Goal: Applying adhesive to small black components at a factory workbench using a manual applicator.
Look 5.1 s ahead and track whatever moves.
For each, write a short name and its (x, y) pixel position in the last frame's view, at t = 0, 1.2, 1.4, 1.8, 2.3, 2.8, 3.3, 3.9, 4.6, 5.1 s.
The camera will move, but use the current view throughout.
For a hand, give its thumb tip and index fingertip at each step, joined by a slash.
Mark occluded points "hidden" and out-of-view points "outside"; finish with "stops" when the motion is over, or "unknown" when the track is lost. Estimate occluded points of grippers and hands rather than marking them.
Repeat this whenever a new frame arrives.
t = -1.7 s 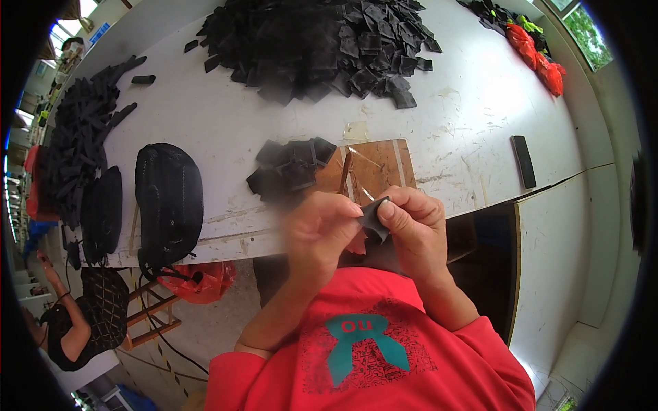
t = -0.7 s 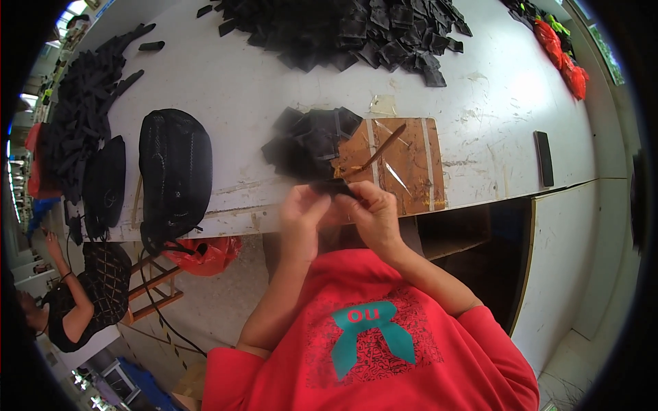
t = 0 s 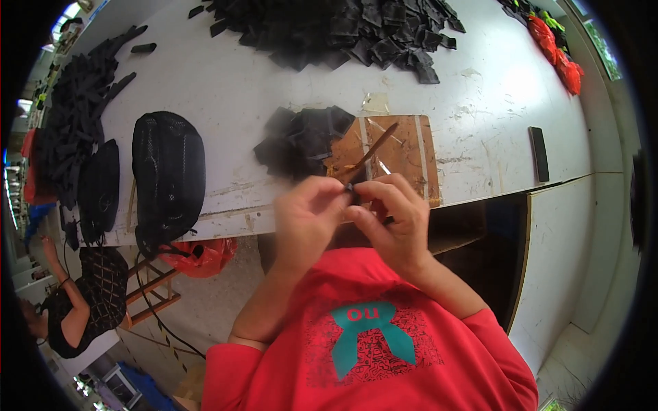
small black fabric piece: (351, 192) (371, 141) (384, 144) (362, 137) (361, 130) (370, 123) hidden hidden hidden hidden
small black fabric piece: hidden hidden hidden hidden hidden hidden (276, 114) (359, 191) (352, 183) (365, 182)
left hand: (344, 198)/(340, 193) (359, 132)/(354, 98) (361, 126)/(367, 111) (324, 130)/(330, 124) (363, 140)/(356, 151) (290, 112)/(284, 112) (260, 112)/(255, 112) (344, 178)/(341, 181) (351, 189)/(349, 189) (348, 177)/(345, 171)
right hand: (355, 202)/(361, 187) (391, 121)/(388, 121) (372, 165)/(392, 121) (376, 146)/(389, 132) (375, 148)/(387, 133) (400, 137)/(416, 139) (453, 232)/(460, 229) (367, 198)/(372, 192) (364, 201)/(365, 190) (383, 171)/(380, 186)

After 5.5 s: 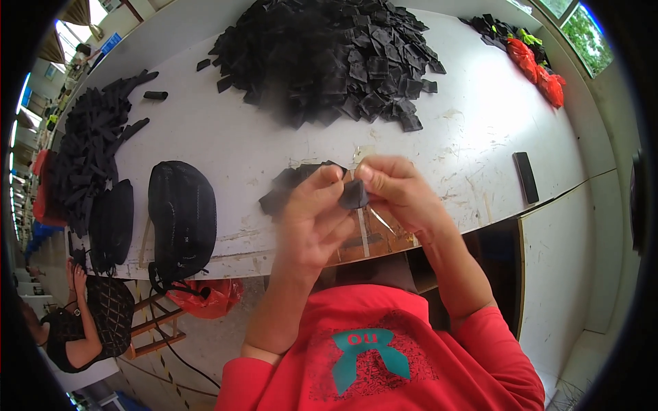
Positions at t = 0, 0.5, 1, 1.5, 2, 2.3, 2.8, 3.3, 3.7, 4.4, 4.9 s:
small black fabric piece: (353, 194) (359, 198) (338, 194) (347, 198) (371, 178) (362, 183) (447, 263) hidden hidden hidden hidden
small black fabric piece: hidden hidden hidden hidden hidden hidden (249, 185) (364, 256) (363, 257) (353, 239) (360, 206)
left hand: (326, 187)/(333, 176) (352, 194)/(350, 172) (315, 195)/(317, 191) (338, 199)/(332, 193) (361, 183)/(361, 174) (344, 184)/(349, 177) (248, 192)/(240, 194) (346, 255)/(346, 240) (345, 252)/(348, 248) (340, 245)/(336, 232) (328, 203)/(343, 183)
right hand: (360, 170)/(359, 191) (349, 219)/(362, 180) (358, 199)/(361, 187) (359, 220)/(360, 191) (370, 192)/(366, 180) (374, 189)/(369, 181) (450, 267)/(451, 275) (367, 241)/(364, 245) (365, 241)/(359, 245) (362, 236)/(361, 230) (368, 174)/(370, 200)

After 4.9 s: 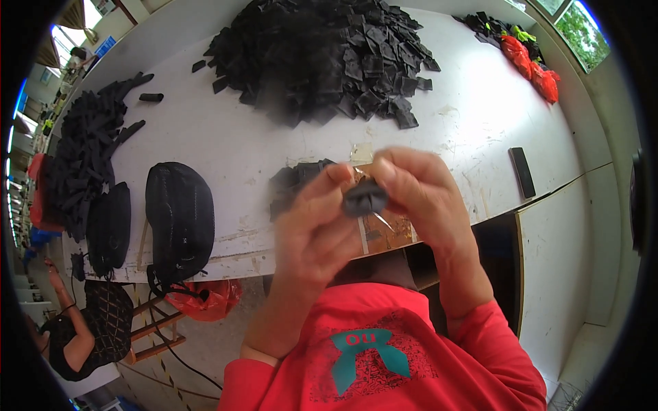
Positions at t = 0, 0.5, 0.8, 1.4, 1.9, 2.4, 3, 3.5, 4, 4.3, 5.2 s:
small black fabric piece: (364, 199) (364, 185) (360, 187) (341, 176) (349, 189) (344, 181) (341, 175) (460, 246) hidden hidden hidden
small black fabric piece: hidden hidden hidden hidden hidden hidden hidden (332, 166) (328, 212) (326, 226) (346, 225)
left hand: (332, 196)/(347, 176) (351, 183)/(347, 156) (345, 189)/(350, 179) (307, 179)/(315, 164) (344, 191)/(345, 175) (341, 188)/(340, 189) (345, 187)/(335, 178) (324, 176)/(325, 176) (314, 204)/(319, 201) (316, 222)/(319, 222) (337, 226)/(333, 218)
right hand: (372, 167)/(374, 193) (371, 184)/(379, 172) (360, 195)/(363, 180) (359, 195)/(366, 172) (368, 196)/(366, 181) (367, 190)/(372, 178) (357, 188)/(357, 175) (465, 248)/(467, 250) (342, 232)/(346, 222) (335, 226)/(335, 218) (358, 214)/(354, 223)

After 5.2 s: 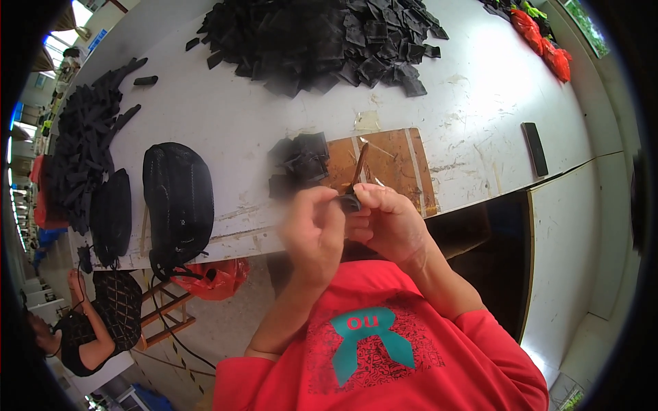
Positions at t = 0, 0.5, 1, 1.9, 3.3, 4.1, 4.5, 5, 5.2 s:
small black fabric piece: (349, 202) (355, 170) (365, 161) (343, 152) hidden hidden hidden hidden hidden
small black fabric piece: hidden hidden hidden hidden (352, 196) (356, 202) (353, 165) (369, 158) (340, 158)
left hand: (338, 203)/(334, 194) (329, 159)/(340, 151) (347, 156)/(349, 144) (336, 159)/(333, 152) (352, 211)/(351, 205) (345, 204)/(341, 194) (328, 165)/(337, 139) (348, 157)/(354, 135) (318, 158)/(322, 141)
right hand: (361, 190)/(356, 199) (365, 135)/(364, 166) (357, 177)/(372, 149) (358, 159)/(371, 152) (361, 211)/(364, 199) (372, 199)/(368, 202) (366, 133)/(368, 160) (361, 175)/(375, 137) (354, 176)/(368, 152)

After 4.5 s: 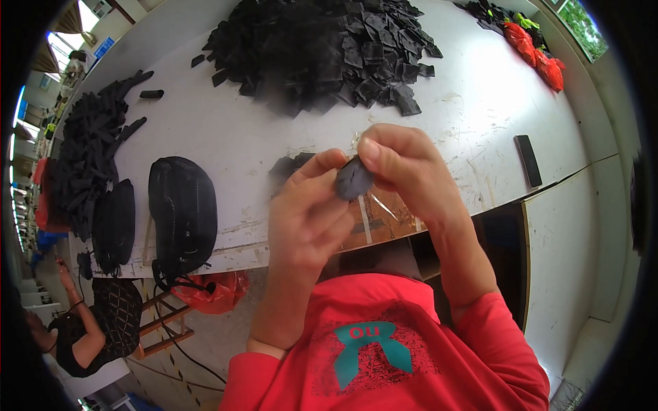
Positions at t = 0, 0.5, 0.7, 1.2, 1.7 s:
small black fabric piece: (353, 180) (367, 173) (340, 173) (356, 171) (350, 174)
left hand: (329, 180)/(338, 157) (348, 173)/(354, 152) (321, 174)/(325, 158) (342, 174)/(346, 157) (341, 173)/(344, 166)
right hand: (364, 151)/(366, 175) (360, 189)/(372, 154) (353, 190)/(366, 169) (364, 182)/(368, 172) (360, 182)/(366, 174)

